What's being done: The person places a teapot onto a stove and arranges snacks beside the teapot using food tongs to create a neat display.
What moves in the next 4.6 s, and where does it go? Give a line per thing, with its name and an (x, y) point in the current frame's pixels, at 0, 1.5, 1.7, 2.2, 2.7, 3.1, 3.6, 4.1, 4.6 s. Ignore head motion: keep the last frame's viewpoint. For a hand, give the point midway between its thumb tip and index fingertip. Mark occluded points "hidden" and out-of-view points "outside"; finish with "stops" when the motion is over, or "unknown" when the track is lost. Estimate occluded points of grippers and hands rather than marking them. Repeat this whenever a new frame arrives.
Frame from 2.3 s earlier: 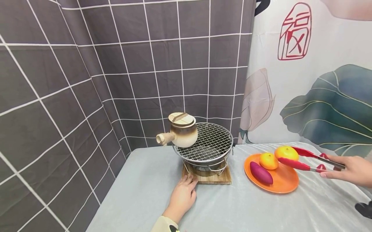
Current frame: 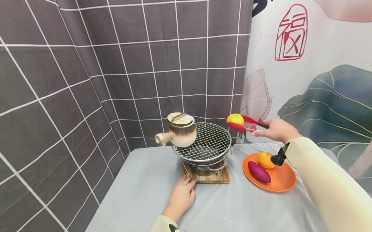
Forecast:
red-tipped metal tongs: (249, 125) (217, 124) (215, 126) (214, 127) (214, 128) (215, 127) (222, 127) (231, 126) (247, 127)
orange: (235, 121) (205, 121) (203, 122) stops
right hand: (260, 128) (227, 127) (225, 128) (223, 129) (224, 130) (225, 130) (232, 129) (241, 129) (258, 130)

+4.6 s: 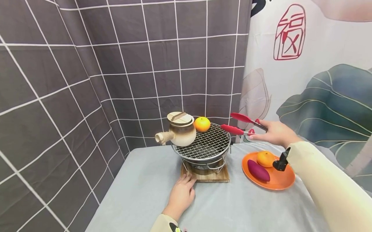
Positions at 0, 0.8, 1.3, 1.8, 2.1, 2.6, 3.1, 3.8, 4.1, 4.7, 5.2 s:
red-tipped metal tongs: (246, 126) (280, 138) (289, 148) (290, 156) (288, 160) (286, 164) (284, 166) (285, 161) (285, 158) (280, 148) (275, 141)
orange: (266, 159) (266, 159) (266, 159) (266, 159) (266, 159) (266, 159) (265, 159) (266, 155) (266, 152) (262, 142) (256, 135)
right hand: (257, 129) (293, 143) (305, 153) (305, 162) (303, 165) (300, 169) (298, 170) (299, 165) (299, 162) (294, 152) (288, 144)

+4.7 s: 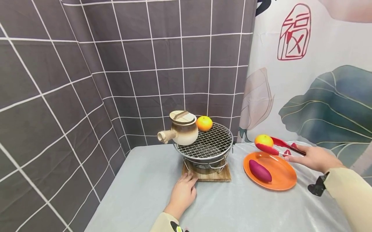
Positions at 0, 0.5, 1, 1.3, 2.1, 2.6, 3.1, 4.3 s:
red-tipped metal tongs: (282, 149) (277, 141) (268, 135) (264, 132) (255, 130) (250, 131) (246, 133) (244, 134)
orange: (264, 142) (259, 135) (249, 129) (245, 127) (235, 125) (229, 127) (225, 130) (224, 131)
right hand: (296, 153) (291, 145) (281, 137) (276, 134) (266, 131) (260, 132) (256, 133) (254, 134)

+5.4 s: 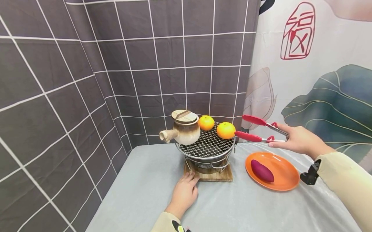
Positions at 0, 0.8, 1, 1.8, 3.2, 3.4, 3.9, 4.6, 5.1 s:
red-tipped metal tongs: (265, 132) (282, 152) (283, 157) (288, 175) (293, 154) (292, 148) (279, 138) (253, 139) (239, 144)
purple sweet potato: (262, 171) (262, 171) (262, 171) (261, 170) (264, 145) (263, 139) (248, 130) (223, 132) (213, 140)
right hand: (277, 135) (295, 156) (297, 161) (302, 176) (309, 158) (308, 152) (293, 142) (265, 141) (250, 146)

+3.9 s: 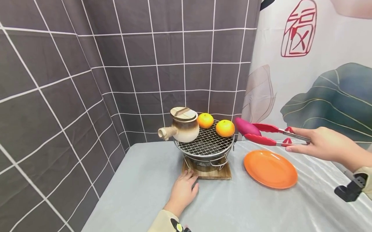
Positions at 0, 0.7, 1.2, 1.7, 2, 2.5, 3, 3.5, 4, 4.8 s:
red-tipped metal tongs: (278, 137) (253, 137) (238, 143) (236, 144) (235, 145) (235, 145) (234, 145) (235, 142) (241, 132) (281, 123)
purple sweet potato: (248, 128) (223, 130) (212, 137) (210, 140) stops
right hand: (293, 140) (265, 140) (250, 144) (246, 146) (246, 146) (246, 146) (246, 146) (246, 143) (254, 134) (295, 126)

